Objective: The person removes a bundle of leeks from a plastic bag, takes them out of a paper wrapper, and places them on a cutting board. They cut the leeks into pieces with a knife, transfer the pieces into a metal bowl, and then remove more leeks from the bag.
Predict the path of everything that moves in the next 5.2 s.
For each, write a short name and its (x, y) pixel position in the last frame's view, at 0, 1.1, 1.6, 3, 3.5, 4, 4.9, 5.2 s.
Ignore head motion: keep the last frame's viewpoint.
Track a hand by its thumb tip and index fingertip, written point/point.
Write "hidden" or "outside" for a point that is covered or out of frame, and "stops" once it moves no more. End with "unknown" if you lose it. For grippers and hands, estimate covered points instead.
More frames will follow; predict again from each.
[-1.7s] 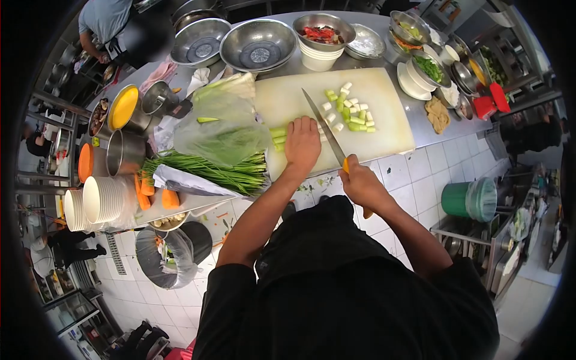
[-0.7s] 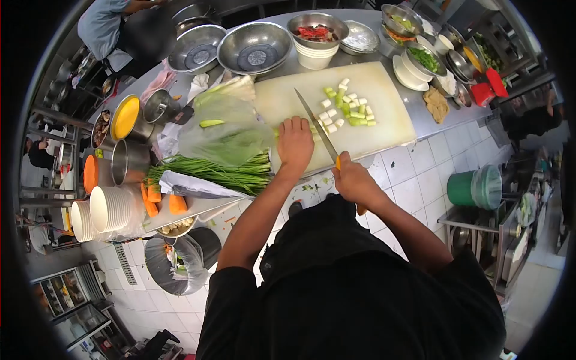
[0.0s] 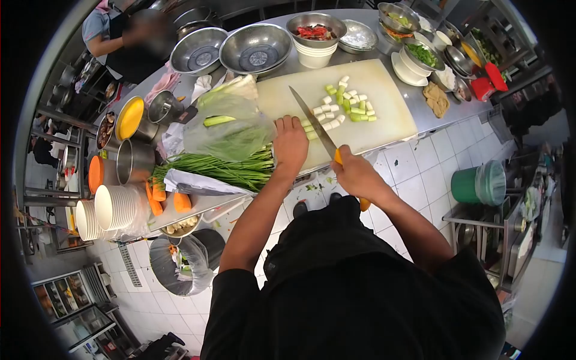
knife with orange handle: (324, 139) (332, 139) (318, 128) (321, 134) (315, 148) (326, 118) (321, 138) (309, 126)
left hand: (299, 128)/(296, 122) (305, 125)/(302, 118) (308, 130)/(307, 122) (297, 130)/(294, 121) (299, 135)/(297, 130) (308, 139)/(297, 126) (238, 109)/(233, 93) (235, 106)/(232, 91)
right hand: (334, 163)/(344, 159) (343, 163)/(352, 159) (327, 153)/(335, 149) (331, 159)/(339, 154) (324, 174)/(332, 169) (330, 137)/(337, 132) (337, 165)/(340, 151) (326, 159)/(329, 140)

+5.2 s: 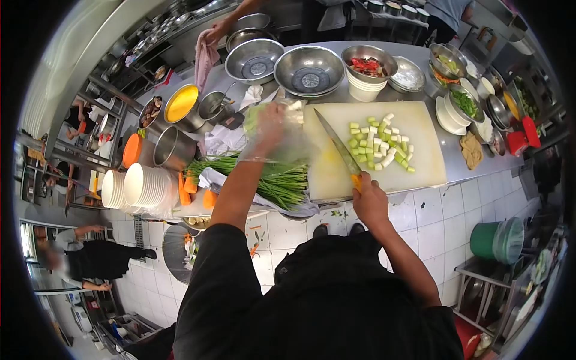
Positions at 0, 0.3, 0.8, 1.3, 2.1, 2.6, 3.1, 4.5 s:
knife with orange handle: (347, 158) (350, 159) (359, 161) (367, 157) (370, 155) (373, 165) (372, 165) (364, 156)
bunch of leek stalks: hidden hidden (279, 115) (271, 133) (335, 169) stops
clear plastic bag of leeks: (277, 137) (275, 140) (272, 145) (268, 152) stops
left hand: (281, 123)/(281, 107) (278, 122)/(282, 114) (275, 123)/(278, 114) (275, 138)/(271, 133) (342, 182)/(342, 162) (347, 179)/(352, 163) (351, 178)/(350, 167) (350, 179)/(348, 165)
right hand: (357, 192)/(363, 175) (358, 192)/(368, 174) (368, 191)/(376, 175) (376, 182)/(382, 172) (384, 179)/(385, 165) (382, 191)/(385, 176) (383, 188)/(386, 175) (371, 177)/(378, 174)

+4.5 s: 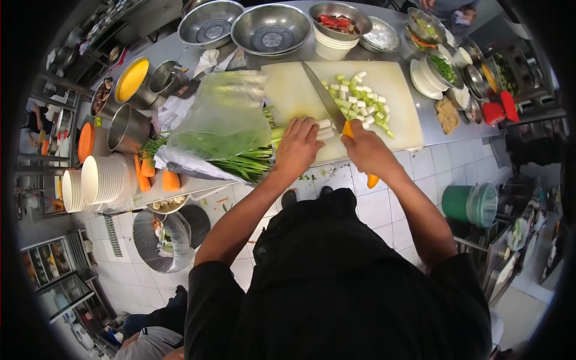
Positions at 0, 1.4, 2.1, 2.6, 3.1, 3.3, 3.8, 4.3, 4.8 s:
knife with orange handle: (337, 117) (324, 119) (317, 122) (318, 139) (326, 128) (329, 121) (318, 137) (320, 135) (310, 136)
left hand: (321, 143)/(318, 128) (306, 133)/(306, 124) (302, 134)/(302, 126) (292, 135)/(292, 124) (301, 133)/(302, 125) (309, 130)/(309, 121) (304, 127)/(303, 122) (290, 117)/(288, 113) (299, 136)/(300, 126)
right hand: (345, 140)/(353, 136) (332, 143)/(340, 137) (327, 146)/(333, 139) (327, 168)/(332, 163) (334, 151)/(341, 143) (338, 144)/(345, 137) (326, 163)/(332, 155) (328, 161)/(335, 157) (314, 162)/(322, 158)

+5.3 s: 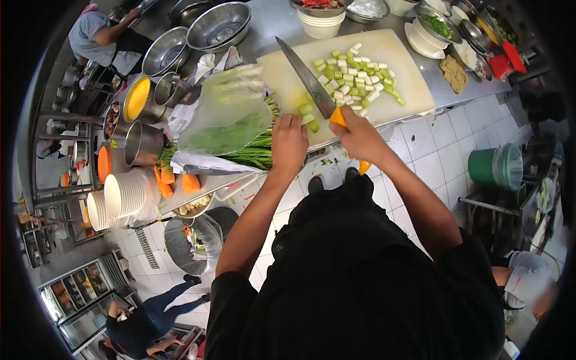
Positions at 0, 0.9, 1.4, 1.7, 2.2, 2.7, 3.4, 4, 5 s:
knife with orange handle: (325, 103) (323, 110) (318, 113) (404, 104) (408, 69) stops
small deep metal bowl: outside outside outside outside outside outside outside (294, 27) (291, 50)
left hand: (302, 128)/(300, 118) (305, 130)/(307, 123) (305, 126)/(307, 125) (312, 95)/(310, 92) outside/(282, 2) outside outside (267, 26)/(261, 26) (341, 91)/(323, 63)
right hand: (334, 125)/(341, 118) (333, 133)/(341, 123) (330, 137)/(337, 126) (418, 131)/(421, 112) (422, 94)/(425, 78) (392, 118)/(387, 77) (389, 107)/(388, 69) (376, 105)/(363, 58) (342, 89)/(323, 70)

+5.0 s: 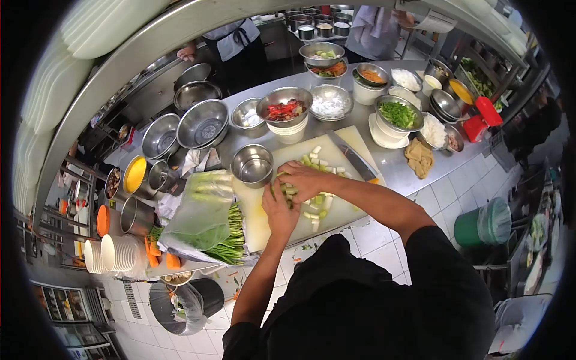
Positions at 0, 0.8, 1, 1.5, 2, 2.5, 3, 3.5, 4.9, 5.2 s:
pile of chopped leek pieces: (311, 187) (316, 188) (313, 190) (317, 196) (313, 191) (313, 191) (316, 190) (318, 186) (306, 169) (314, 181)
left hand: (295, 201)/(277, 179) (286, 196)/(279, 192) (284, 197)/(279, 193) (282, 194)/(280, 191) (263, 159)/(258, 159) (332, 227)/(312, 201) (325, 212)/(300, 182) (320, 206)/(311, 183) (230, 146)/(244, 151) (292, 161)/(289, 156)
right hand: (296, 199)/(280, 181) (291, 187)/(285, 181) (285, 167)/(284, 159) (280, 175)/(281, 157) (314, 190)/(303, 172) (297, 162)/(291, 155) (264, 171)/(257, 157) (324, 208)/(318, 180) (248, 149)/(247, 149) (296, 157)/(299, 148)

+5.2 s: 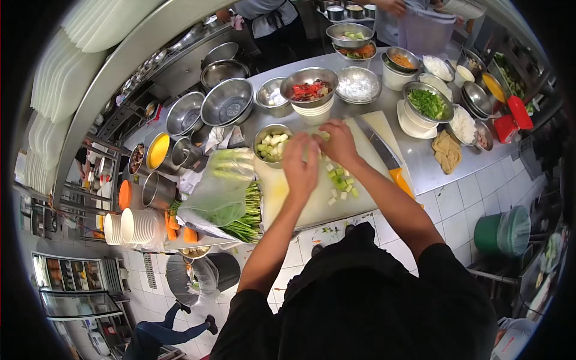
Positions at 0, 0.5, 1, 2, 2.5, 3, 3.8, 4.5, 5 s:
pile of chopped leek pieces: (335, 166) (330, 174) (332, 174) (309, 135) (276, 144) (276, 144) (276, 144) (276, 144) (270, 146)
left hand: (311, 144)/(308, 138) (324, 157)/(317, 143) (337, 157)/(338, 150) (297, 128)/(301, 126) (247, 125)/(256, 125) (302, 182)/(303, 171) (321, 168)/(324, 160) (235, 132)/(249, 125) (284, 194)/(281, 184)
right hand: (318, 139)/(322, 130) (323, 176)/(318, 161) (324, 192)/(345, 152) (305, 135)/(299, 122) (292, 122)/(290, 122) (308, 188)/(309, 156) (328, 166)/(325, 161) (284, 121)/(279, 121) (286, 135)/(291, 138)

